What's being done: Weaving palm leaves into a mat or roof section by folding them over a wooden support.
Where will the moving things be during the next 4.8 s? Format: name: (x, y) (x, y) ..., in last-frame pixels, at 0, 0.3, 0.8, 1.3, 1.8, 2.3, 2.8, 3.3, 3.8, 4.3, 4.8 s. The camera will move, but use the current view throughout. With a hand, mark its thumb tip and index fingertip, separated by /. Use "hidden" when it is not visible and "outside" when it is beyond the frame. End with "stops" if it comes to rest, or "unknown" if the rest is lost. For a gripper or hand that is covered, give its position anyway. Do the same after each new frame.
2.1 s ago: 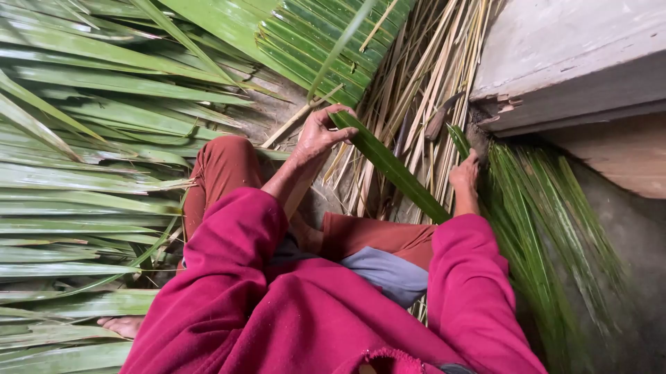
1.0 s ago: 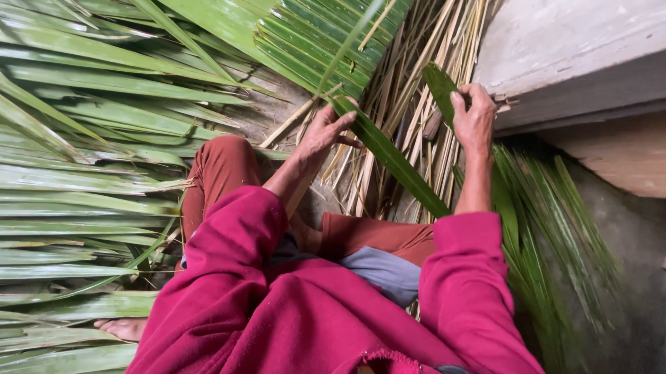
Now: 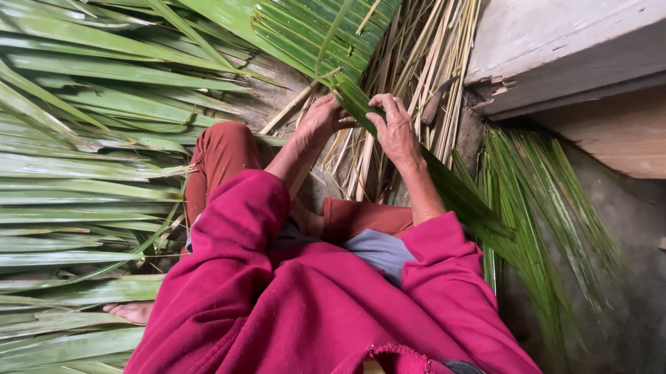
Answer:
long green palm leaf: (432, 180) (436, 180) (388, 157) (391, 161) (390, 165) (393, 167) (431, 172) (400, 144) (370, 120) (356, 118) (350, 115)
long green palm leaf: (438, 172) (442, 177) (397, 157) (415, 150) (429, 178) (438, 178) (437, 167) (411, 140) (378, 111) (363, 106) (355, 103)
left hand: (346, 93)/(356, 94) (344, 100)/(358, 98) (360, 108)/(354, 97) (366, 113)/(361, 102) (362, 111)/(360, 103) (364, 109)/(361, 108) (359, 104)/(357, 106) (311, 82)/(309, 84) (304, 75)/(309, 86) (322, 87)/(320, 95) (326, 85)/(316, 83)
right hand: (366, 113)/(371, 103) (368, 118)/(370, 106) (368, 120)/(366, 96) (403, 110)/(407, 99) (377, 114)/(378, 98) (376, 115)/(377, 101) (375, 115)/(378, 98) (373, 117)/(376, 100) (364, 103)/(362, 81) (353, 102)/(351, 82) (354, 104)/(354, 90)

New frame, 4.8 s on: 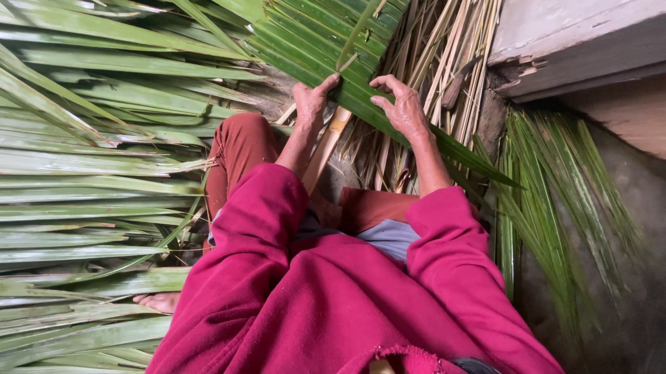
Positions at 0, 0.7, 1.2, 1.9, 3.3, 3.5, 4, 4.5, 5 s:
long green palm leaf: (366, 110) (359, 103) (353, 102) (347, 100) (348, 97) (347, 98) (348, 101) (348, 93) (350, 93)
long green palm leaf: (373, 98) (367, 93) (361, 91) (356, 90) (353, 86) (352, 87) (356, 89) (354, 80) (354, 83)
left hand: (341, 77)/(331, 75) (341, 76)/(331, 75) (341, 76)/(331, 72) (338, 81)/(330, 89) (343, 82)/(333, 78) (343, 82)/(335, 79) (349, 78)/(338, 74) (352, 70)/(343, 72) (353, 71)/(344, 70)
right hand: (371, 99)/(372, 84) (368, 120)/(367, 110) (365, 104)/(377, 98) (352, 109)/(363, 87) (349, 108)/(359, 87) (349, 109)/(358, 89) (356, 104)/(370, 105) (360, 89)/(370, 101) (356, 81)/(367, 98)

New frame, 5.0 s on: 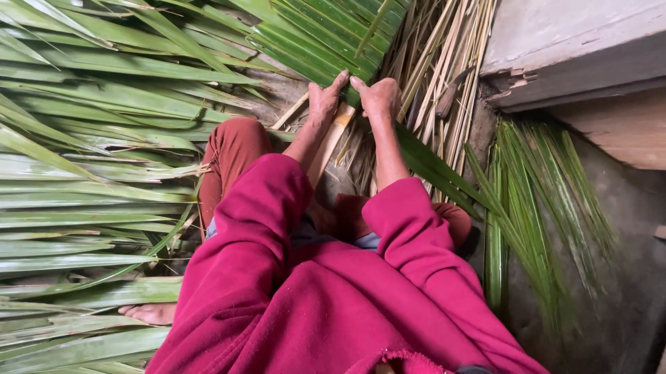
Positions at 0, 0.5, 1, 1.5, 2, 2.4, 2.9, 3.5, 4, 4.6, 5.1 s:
long green palm leaf: (349, 97) (349, 94) (348, 97) (349, 94) (335, 85) (327, 80) (326, 78) (294, 68) (297, 57) stops
long green palm leaf: (353, 86) (353, 85) (353, 90) (354, 86) (340, 72) (331, 67) (330, 64) (296, 55) (301, 45) stops
left hand: (352, 75)/(343, 74) (351, 74)/(343, 77) (351, 81)/(323, 100) (341, 65)/(335, 80) (325, 60)/(314, 55) (309, 47)/(315, 63) (314, 50)/(314, 67) (308, 55)/(309, 72) (314, 43)/(308, 64) (314, 42)/(302, 64) (317, 43)/(308, 72)
right hand: (355, 84)/(365, 102) (353, 74)/(365, 80) (350, 73)/(360, 78) (349, 70)/(360, 74) (356, 76)/(354, 75) (359, 76)/(359, 75) (360, 75)/(361, 80) (373, 79)/(373, 75) (377, 79)/(372, 75) (375, 78)/(372, 75) (369, 65)/(368, 73)

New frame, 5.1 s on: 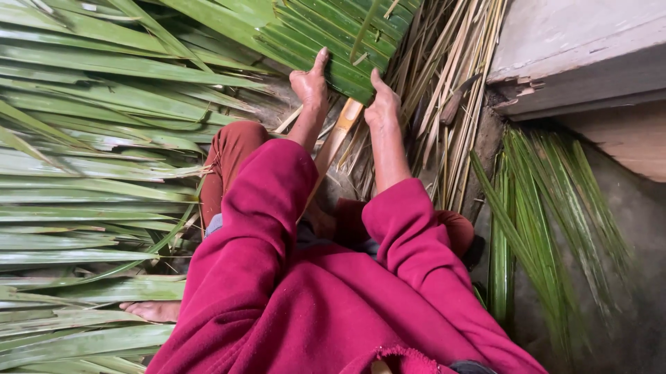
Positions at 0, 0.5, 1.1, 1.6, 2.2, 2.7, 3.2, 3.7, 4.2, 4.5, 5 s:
palm leaf panel on wooden slat: (343, 33) (342, 34) (343, 34) (342, 34) (335, 41) (344, 21) (342, 19) (346, 18) (341, 27) (336, 33) (331, 31)
left hand: (324, 50)/(316, 77) (328, 50)/(312, 68) (334, 53)/(321, 80) (348, 72)/(334, 86) (354, 75)/(336, 83) (357, 70)/(340, 78) (359, 65)/(342, 74) (359, 63)/(339, 74) (357, 63)/(339, 73) (347, 64)/(341, 80) (354, 67)/(338, 77)
right hand: (374, 71)/(373, 80) (367, 77)/(378, 81) (365, 71)/(367, 68) (363, 70)/(363, 70) (359, 95)/(378, 94) (336, 159)/(354, 148) (352, 150)/(367, 125) (354, 153)/(367, 123) (355, 153)/(367, 123) (363, 154)/(375, 122) (385, 97)/(385, 102)

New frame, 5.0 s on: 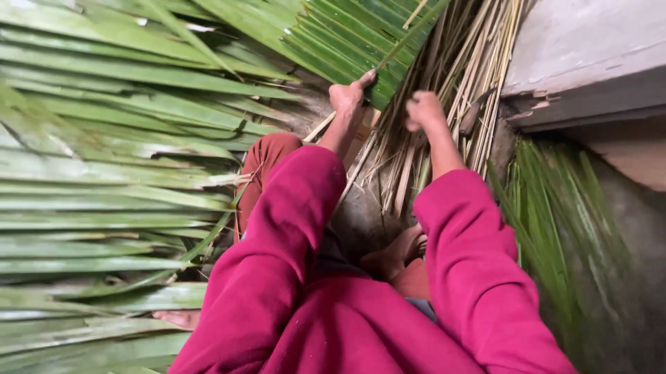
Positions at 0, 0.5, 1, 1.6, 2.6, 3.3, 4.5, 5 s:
long green palm leaf: (327, 69) (324, 68) (327, 53) (318, 52) (335, 58) (342, 22) (314, 39) (304, 58)
long green palm leaf: (332, 59) (330, 57) (334, 41) (326, 40) (343, 44) (351, 8) (324, 25) (312, 45)
palm leaf panel on wooden slat: (364, 42) (372, 20) (379, 9) outside outside outside outside outside
left hand: (381, 77)/(364, 86) (377, 79)/(363, 82) (382, 62)/(368, 69) (347, 82)/(329, 67) (326, 90)/(312, 62) (317, 89)/(306, 61) (296, 101)/(307, 91) (321, 105)/(312, 83)
right hand: (409, 106)/(408, 111) (396, 72)/(411, 76) (394, 56)/(407, 64) (375, 65)/(382, 66) (386, 61)/(391, 62) (400, 34)/(404, 38) (364, 45)/(377, 47) (357, 62)/(364, 70)

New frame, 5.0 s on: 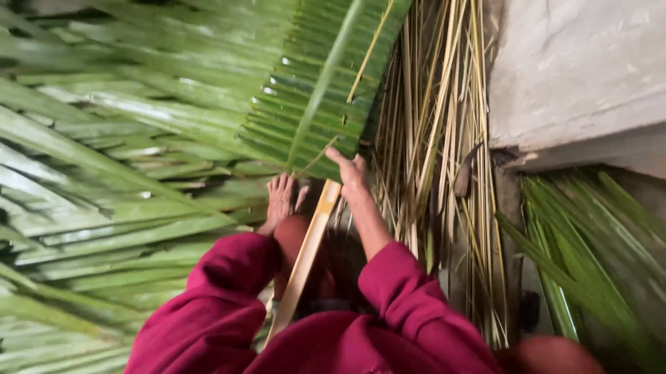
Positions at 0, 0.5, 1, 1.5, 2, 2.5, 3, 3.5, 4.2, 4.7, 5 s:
long green palm leaf: (283, 162) (283, 157) (280, 161) (272, 154) (274, 152) (273, 152) (274, 153) (275, 151) (277, 152) stops
long green palm leaf: (287, 151) (287, 147) (284, 151) (275, 144) (278, 142) (276, 142) (277, 143) (279, 141) (282, 142) (278, 145) (278, 147)
palm leaf panel on wooden slat: (325, 83) (319, 107) (315, 110) (306, 109) (313, 104) (306, 106) (307, 110) (308, 108) (312, 101) (305, 113) (305, 117)
thin green stitching strip: (328, 73) (328, 73) (328, 73) (328, 73) (328, 73) (328, 73) (328, 73) (328, 73) (353, 86) outside outside
left hand: (309, 191)/(298, 176) (304, 176)/(302, 170) (317, 149)/(309, 157) (315, 142)/(307, 151) (319, 138)/(309, 141) (319, 144)/(312, 151) (316, 152)/(311, 158) (320, 145)/(314, 155) (320, 146)/(320, 153) (317, 144)/(320, 154) (317, 147)/(320, 161)
right hand: (325, 154)/(336, 156) (330, 153)/(341, 157) (326, 153)/(335, 155) (327, 145)/(334, 148) (329, 140)/(335, 142) (326, 140)/(332, 144) (338, 138)/(343, 141) (336, 138)/(344, 136) (362, 81)/(362, 79) (344, 130)/(347, 131) (339, 136)/(343, 135)

